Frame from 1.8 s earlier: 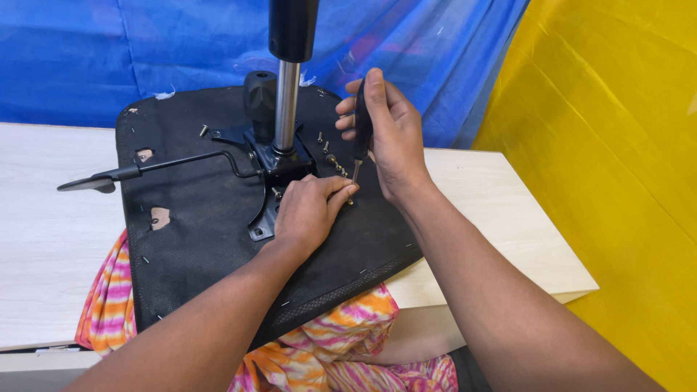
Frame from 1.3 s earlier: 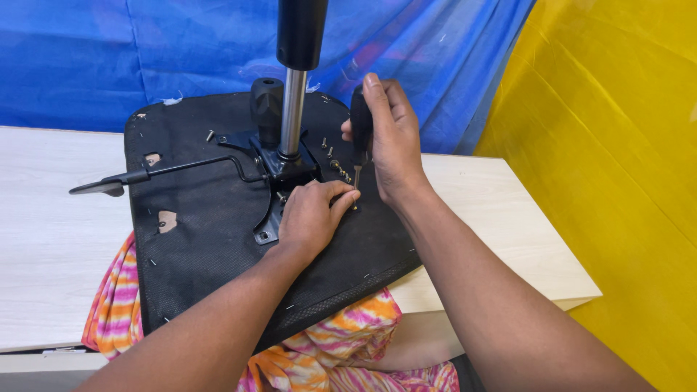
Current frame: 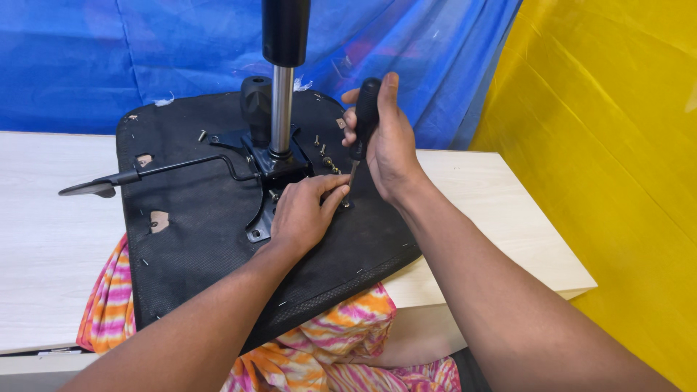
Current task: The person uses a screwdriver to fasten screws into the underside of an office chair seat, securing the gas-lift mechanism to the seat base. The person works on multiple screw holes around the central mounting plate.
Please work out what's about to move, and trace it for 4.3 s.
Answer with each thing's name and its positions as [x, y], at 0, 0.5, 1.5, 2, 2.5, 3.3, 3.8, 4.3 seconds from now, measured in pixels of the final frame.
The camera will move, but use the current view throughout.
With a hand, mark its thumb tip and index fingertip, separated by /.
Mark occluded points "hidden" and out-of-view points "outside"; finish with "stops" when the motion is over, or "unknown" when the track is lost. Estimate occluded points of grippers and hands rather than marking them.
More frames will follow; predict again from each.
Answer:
black-handled screwdriver: [363, 133] [357, 134] [342, 136] [347, 137] [354, 140] [356, 137] [353, 138] [345, 140]
left hand: [347, 189]/[347, 177] [348, 190]/[344, 186] [353, 194]/[342, 188] [349, 199]/[340, 193] [347, 204]/[341, 194] [341, 199]/[344, 190] [346, 200]/[343, 194] [345, 203]/[340, 197]
right hand: [398, 72]/[349, 101] [380, 75]/[348, 111] [361, 76]/[323, 116] [362, 79]/[333, 112] [366, 84]/[349, 110] [388, 77]/[357, 108] [379, 80]/[350, 110] [350, 89]/[346, 113]

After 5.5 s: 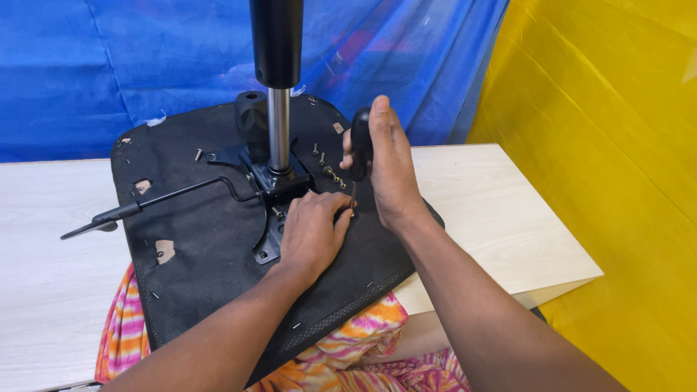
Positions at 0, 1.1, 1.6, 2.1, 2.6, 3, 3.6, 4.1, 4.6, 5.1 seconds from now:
black-handled screwdriver: [359, 158] [346, 153] [361, 153] [355, 155] [366, 157] [425, 179] [428, 206] [425, 223] [422, 221] [428, 220]
left hand: [351, 214]/[349, 206] [355, 213]/[350, 208] [357, 213]/[349, 208] [356, 212]/[349, 207] [356, 217]/[351, 209] [331, 222]/[338, 216] [338, 220]/[335, 203] [338, 214]/[338, 203] [334, 224]/[340, 221] [340, 213]/[330, 203]
right hand: [386, 104]/[358, 130] [364, 105]/[332, 131] [385, 96]/[347, 120] [382, 97]/[339, 126] [389, 86]/[354, 129] [497, 114]/[445, 140] [509, 174]/[465, 180] [499, 220]/[469, 212] [490, 220]/[464, 212] [497, 222]/[472, 213]

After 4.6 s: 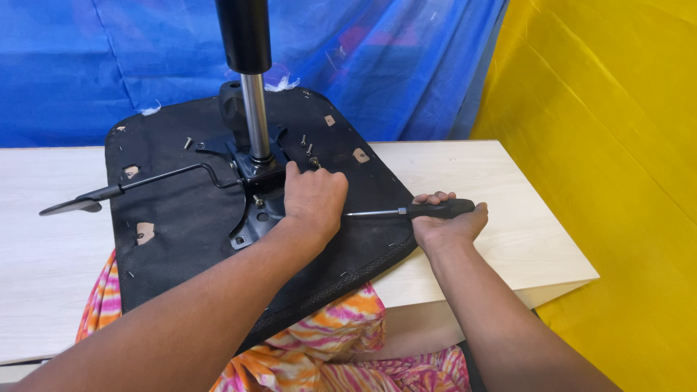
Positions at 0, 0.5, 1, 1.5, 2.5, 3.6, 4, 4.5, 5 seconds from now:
black-handled screwdriver: [414, 210] [420, 209] [420, 209] [421, 209] [420, 209] [424, 206] [420, 195] [416, 183] [379, 197]
left hand: [323, 209]/[329, 206] [330, 200]/[321, 190] [331, 203]/[326, 202] [325, 214]/[332, 198] [353, 193]/[328, 200] [347, 195]/[324, 201] [343, 199]/[327, 192] [336, 200]/[332, 196] [333, 212]/[335, 196]
right hand: [484, 210]/[455, 201] [490, 213]/[464, 203] [490, 216]/[463, 204] [494, 209]/[462, 200] [495, 204]/[460, 198] [505, 204]/[469, 196] [502, 185]/[465, 180] [470, 117]/[438, 135] [326, 204]/[356, 194]

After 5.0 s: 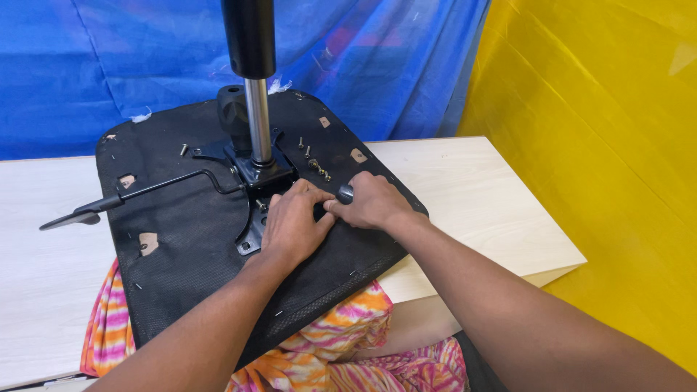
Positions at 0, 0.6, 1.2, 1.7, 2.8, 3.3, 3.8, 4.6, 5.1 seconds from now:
black-handled screwdriver: [376, 199] [391, 198] [391, 192] [359, 163] [359, 140] [346, 135] [344, 142] [337, 143] [343, 140]
left hand: [332, 216]/[332, 201] [334, 218]/[328, 201] [333, 215]/[327, 202] [337, 213]/[336, 204] [340, 204]/[337, 197] [342, 205]/[335, 199] [346, 205]/[329, 205] [343, 200]/[325, 202] [344, 208]/[329, 205]
right hand: [325, 209]/[352, 198] [331, 206]/[341, 198] [331, 207]/[343, 195] [311, 180]/[333, 171] [339, 79]/[352, 110] [365, 57]/[341, 85] [381, 69]/[337, 109] [342, 75]/[335, 94] [379, 67]/[324, 96]

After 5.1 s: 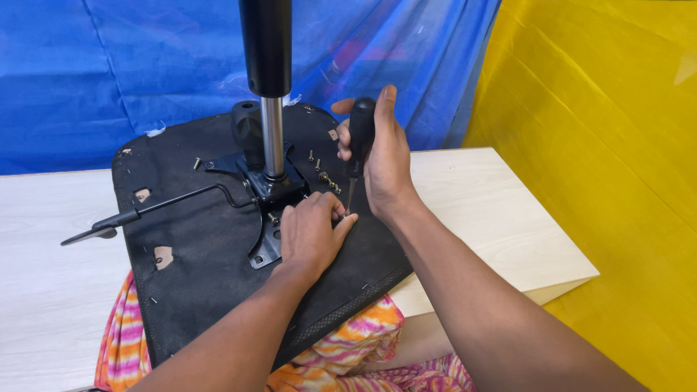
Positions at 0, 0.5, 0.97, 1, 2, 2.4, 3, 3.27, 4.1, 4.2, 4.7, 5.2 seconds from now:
black-handled screwdriver: [357, 155] [349, 157] [354, 152] [356, 153] [341, 158] [365, 158] [387, 217] [391, 229] [399, 239] stops
small metal screw: [347, 216] [346, 216] [345, 216] [345, 215] [348, 217] [350, 217] hidden hidden [350, 209] [351, 209] [289, 206] [303, 212]
left hand: [354, 219]/[339, 216] [355, 210]/[340, 215] [352, 221]/[344, 212] [351, 223]/[346, 214] [357, 215]/[339, 221] [359, 230]/[350, 217] [342, 212]/[335, 200] [345, 219]/[337, 204] [345, 216]/[346, 205] [345, 215]/[346, 208] [288, 211]/[281, 204] [300, 218]/[298, 207]
right hand: [394, 84]/[338, 110] [377, 91]/[335, 121] [386, 88]/[334, 118] [390, 87]/[335, 116] [365, 97]/[317, 137] [399, 87]/[345, 127] [336, 201]/[357, 219] [341, 211]/[352, 221] [352, 205]/[359, 213] [352, 206]/[359, 211] [361, 201]/[366, 207] [361, 203]/[367, 211]

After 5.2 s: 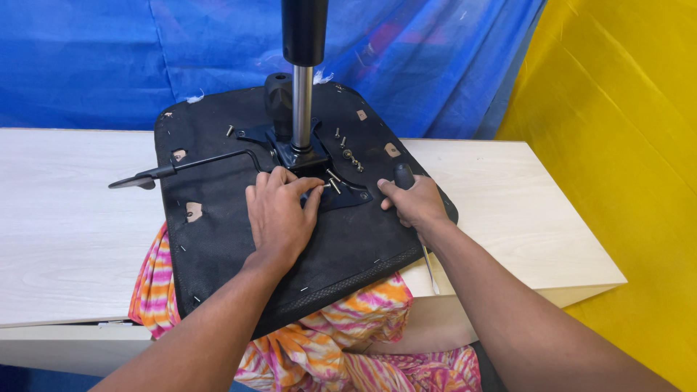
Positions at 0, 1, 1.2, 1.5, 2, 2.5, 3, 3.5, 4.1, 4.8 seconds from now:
black-handled screwdriver: [417, 225] [443, 192] [443, 193] [445, 196] [450, 214] [454, 215] [453, 216] [458, 241] [471, 265] [459, 278]
black office chair seat with gas lift: [294, 198] [292, 201] [293, 202] [292, 200] [291, 203] [293, 205] [290, 203] [287, 205] [289, 202] [276, 195]
small metal screw: [325, 186] [307, 192] stops
left hand: [320, 190]/[320, 180] [223, 199]/[156, 197] [208, 201]/[149, 224] [197, 191]/[152, 221] [196, 181]/[158, 208] [195, 189]/[159, 213] [194, 188]/[163, 217] [203, 178]/[172, 204] [200, 185]/[170, 203] [147, 225]/[115, 288]
right hand: [381, 183]/[386, 191] [396, 194]/[435, 207] [397, 197]/[443, 210] [399, 196]/[443, 214] [401, 209]/[444, 229] [401, 211]/[446, 231] [397, 211]/[436, 235] [401, 224]/[439, 254] [400, 229]/[437, 267] [392, 227]/[425, 259]

